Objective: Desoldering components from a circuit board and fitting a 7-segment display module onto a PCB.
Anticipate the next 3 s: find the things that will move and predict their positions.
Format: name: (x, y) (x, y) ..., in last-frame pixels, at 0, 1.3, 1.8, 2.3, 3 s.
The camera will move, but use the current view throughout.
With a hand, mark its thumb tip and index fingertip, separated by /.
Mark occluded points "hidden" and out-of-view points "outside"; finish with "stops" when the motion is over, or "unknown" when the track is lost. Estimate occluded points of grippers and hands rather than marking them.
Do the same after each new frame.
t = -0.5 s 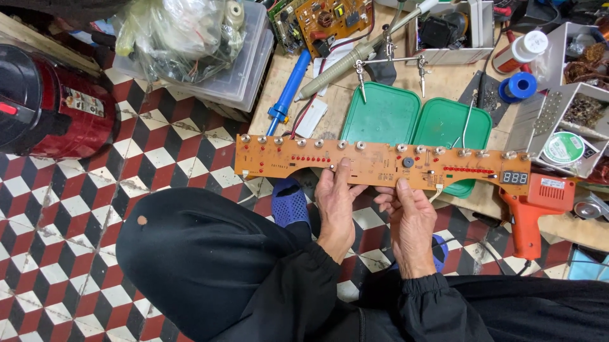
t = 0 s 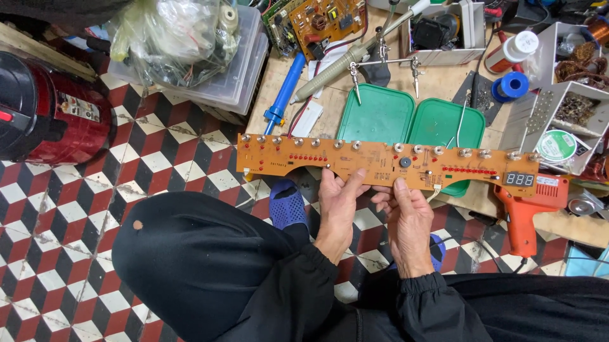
left hand: (362, 170)/(347, 159) (365, 170)/(355, 163) (369, 170)/(365, 165) (376, 174)/(372, 173) (370, 172)/(366, 164)
right hand: (403, 181)/(396, 193) (400, 181)/(394, 191) (393, 183)/(394, 187) (394, 184)/(394, 188) (426, 186)/(403, 188)

